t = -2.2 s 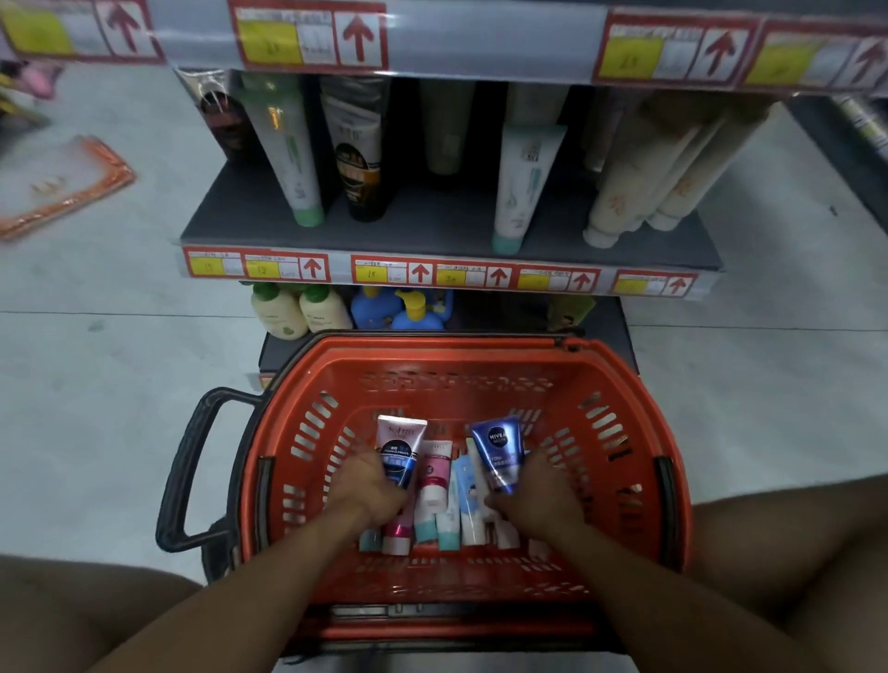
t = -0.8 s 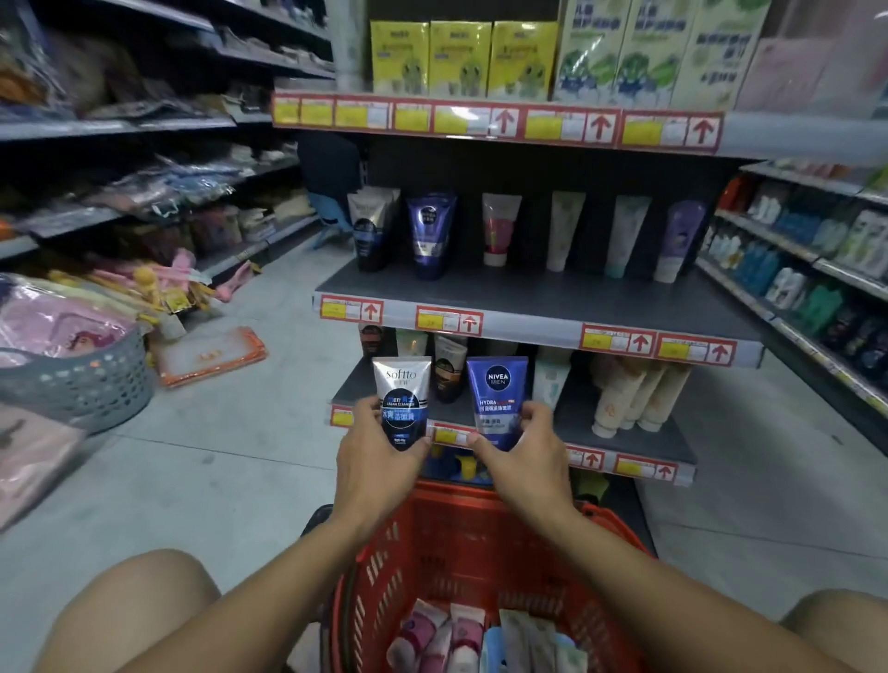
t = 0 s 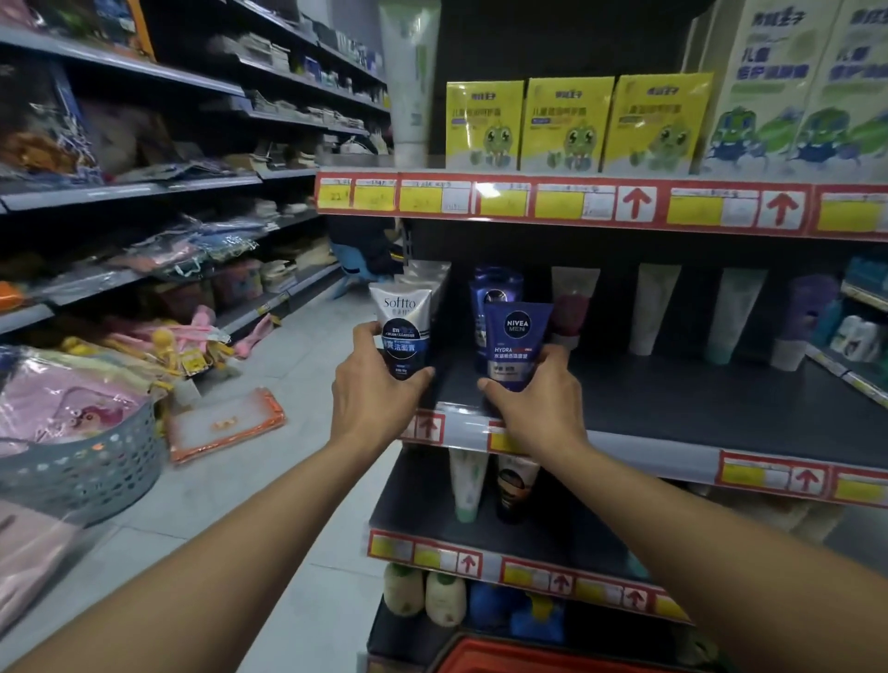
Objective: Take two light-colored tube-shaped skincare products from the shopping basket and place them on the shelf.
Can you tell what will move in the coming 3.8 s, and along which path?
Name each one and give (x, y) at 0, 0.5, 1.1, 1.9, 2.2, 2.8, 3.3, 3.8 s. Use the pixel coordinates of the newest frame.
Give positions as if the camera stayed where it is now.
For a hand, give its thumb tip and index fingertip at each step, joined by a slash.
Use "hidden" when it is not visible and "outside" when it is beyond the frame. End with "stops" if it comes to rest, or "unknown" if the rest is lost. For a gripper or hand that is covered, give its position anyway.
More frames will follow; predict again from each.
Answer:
blue Nivea Men tube: (515, 343) (501, 343) (493, 336) stops
left hand: (433, 366)/(380, 323) (434, 367)/(384, 333) (422, 361)/(388, 336) (425, 359)/(388, 341) (432, 362)/(379, 340) (440, 393)/(420, 358) (552, 462)/(538, 417) (601, 604)/(595, 561)
right hand: (481, 380)/(528, 359) (486, 385)/(518, 348) (471, 374)/(510, 358) (472, 375)/(509, 360) (472, 383)/(510, 358) (558, 406)/(581, 376) (681, 500)/(689, 465) (695, 633)/(701, 600)

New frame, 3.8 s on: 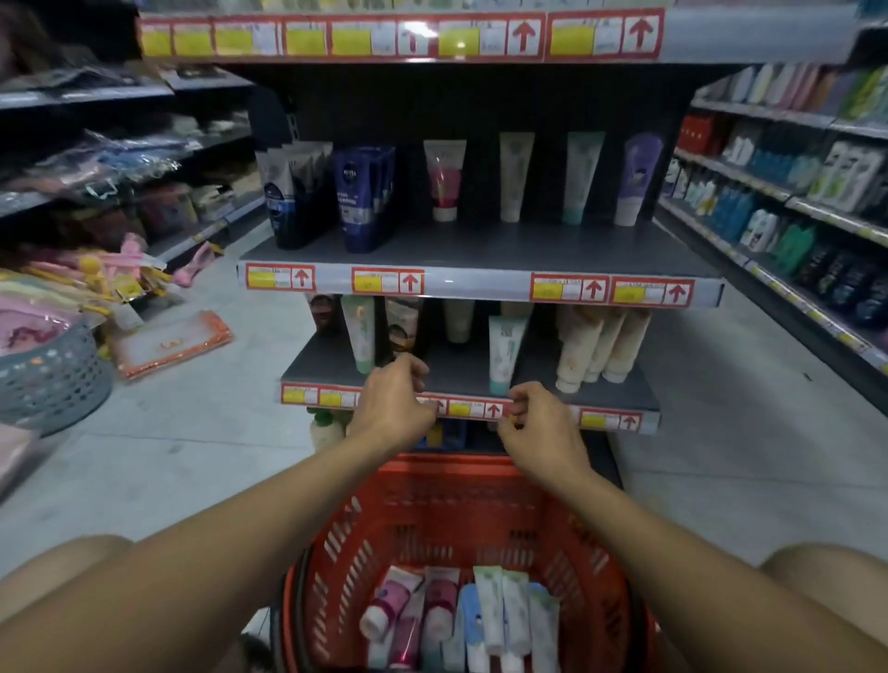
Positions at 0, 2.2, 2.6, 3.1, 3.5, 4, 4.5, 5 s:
pink Softto tube with blue dot: (390, 604) (401, 606) (419, 571) (433, 491) (447, 379) (427, 203) (428, 179) (432, 182)
pale green and white tube: (542, 627) (522, 607) (512, 565) (522, 488) (543, 379) (549, 214) (519, 183) (518, 185)
left hand: (431, 402)/(427, 372) (415, 644)/(390, 634) (432, 616)/(410, 597) (448, 543)/(419, 505) (468, 425)/(433, 383) (453, 278)/(413, 236) (448, 249)/(414, 219) (451, 242)/(425, 242)
right hand: (501, 415)/(510, 395) (513, 655)/(537, 621) (505, 609)/(525, 587) (503, 518)/(528, 497) (512, 409)/(546, 390) (518, 272)/(553, 255) (503, 239)/(532, 226) (502, 253)/(526, 262)

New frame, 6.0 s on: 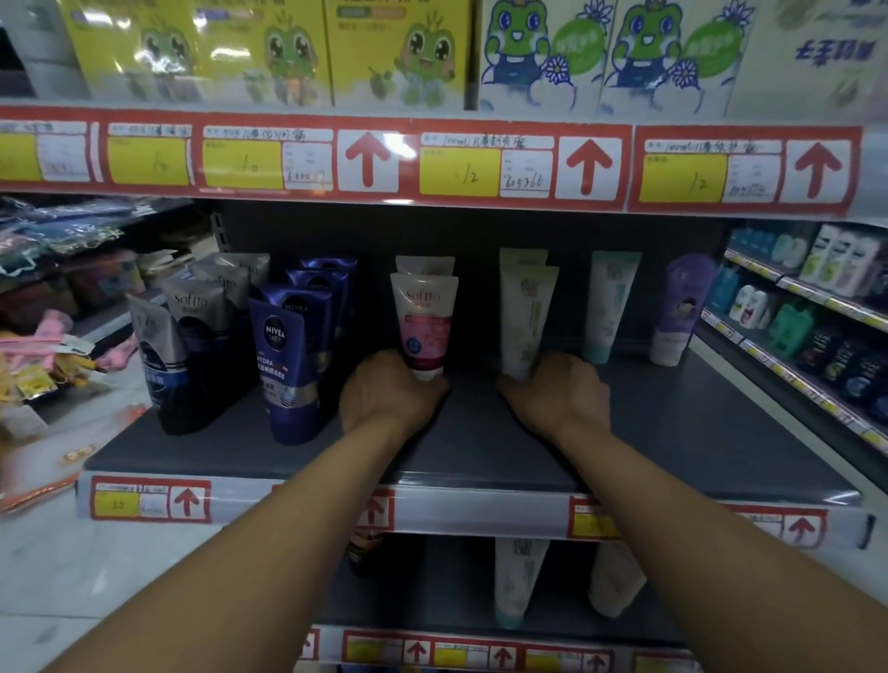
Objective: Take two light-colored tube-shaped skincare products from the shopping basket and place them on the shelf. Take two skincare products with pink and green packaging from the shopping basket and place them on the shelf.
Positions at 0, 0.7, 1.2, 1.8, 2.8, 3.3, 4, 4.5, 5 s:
left hand: (445, 375)/(418, 376) (441, 372)/(415, 376) (430, 400)/(407, 384) (437, 506)/(417, 481) outside outside outside outside outside
right hand: (500, 373)/(529, 384) (501, 374)/(527, 388) (502, 402)/(528, 381) (519, 512)/(554, 467) outside outside outside outside outside

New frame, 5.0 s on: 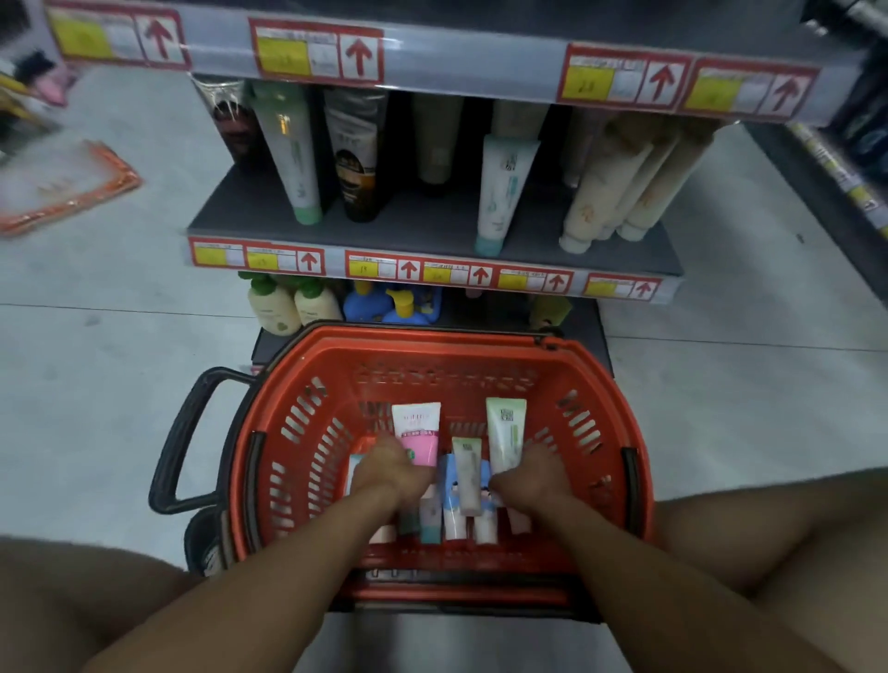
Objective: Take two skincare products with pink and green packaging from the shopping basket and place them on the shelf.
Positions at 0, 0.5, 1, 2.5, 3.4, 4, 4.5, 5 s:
pink Softto tube with green dot: (418, 438) (416, 374) (415, 117) outside outside outside stops
pale green and white tube: (506, 434) (537, 376) (621, 93) outside outside outside stops
left hand: (447, 470)/(408, 453) (453, 414)/(396, 373) (478, 198)/(378, 120) outside outside outside (410, 10)/outside (404, 194)/(409, 181)
right hand: (491, 485)/(506, 469) (502, 418)/(542, 393) (545, 189)/(618, 139) outside outside outside (579, 26)/outside (542, 217)/(547, 200)

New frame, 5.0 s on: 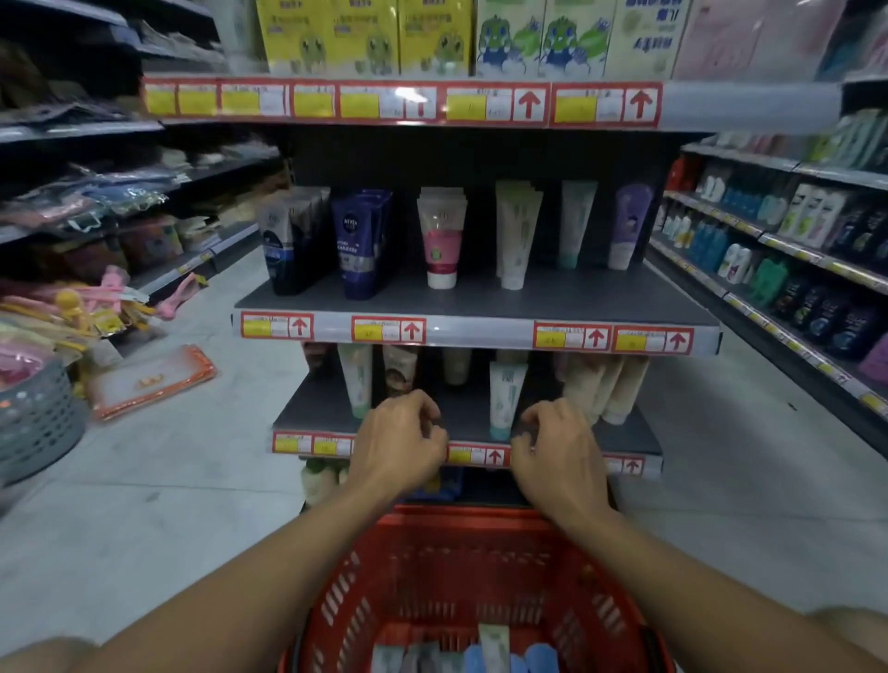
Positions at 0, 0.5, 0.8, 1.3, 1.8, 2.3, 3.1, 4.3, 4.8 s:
pink Softto tube with green dot: hidden outside outside outside outside outside (432, 652) (475, 450) (465, 356)
pale green and white tube: (494, 648) (494, 648) (494, 648) (494, 648) (490, 661) (492, 658) (498, 652) (572, 445) (573, 352)
left hand: (436, 425)/(439, 417) (425, 565)/(426, 561) (411, 618)/(418, 623) outside outside outside outside/(414, 665) (498, 476)/(451, 455) (485, 387)/(438, 362)
right hand: (525, 434)/(527, 423) (532, 569)/(535, 569) (512, 620)/(521, 625) outside outside outside outside (542, 475)/(575, 455) (543, 386)/(577, 366)

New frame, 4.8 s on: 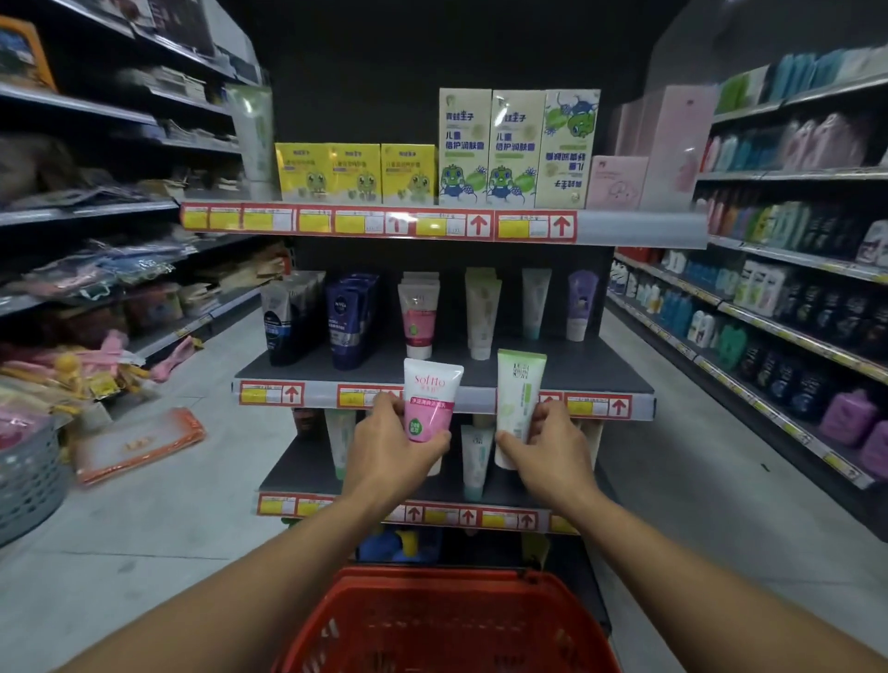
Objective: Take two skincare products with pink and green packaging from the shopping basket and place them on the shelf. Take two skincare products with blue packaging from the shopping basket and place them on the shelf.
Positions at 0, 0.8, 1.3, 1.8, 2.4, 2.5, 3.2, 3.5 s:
pink Softto tube with green dot: (429, 405) (419, 312) (417, 321) stops
pale green and white tube: (516, 402) (490, 323) (483, 321) stops
left hand: (448, 431)/(411, 411) (436, 337)/(402, 319) (429, 354)/(401, 338) (427, 349)/(397, 338) (428, 359)/(392, 339) (425, 364)/(390, 339) (419, 405)/(417, 372) (423, 455)/(419, 423)
right hand: (498, 431)/(526, 414) (479, 353)/(503, 342) (472, 363)/(493, 367) (469, 359)/(490, 361) (466, 364)/(493, 356) (471, 366)/(497, 351) (488, 407)/(498, 394) (477, 462)/(487, 446)

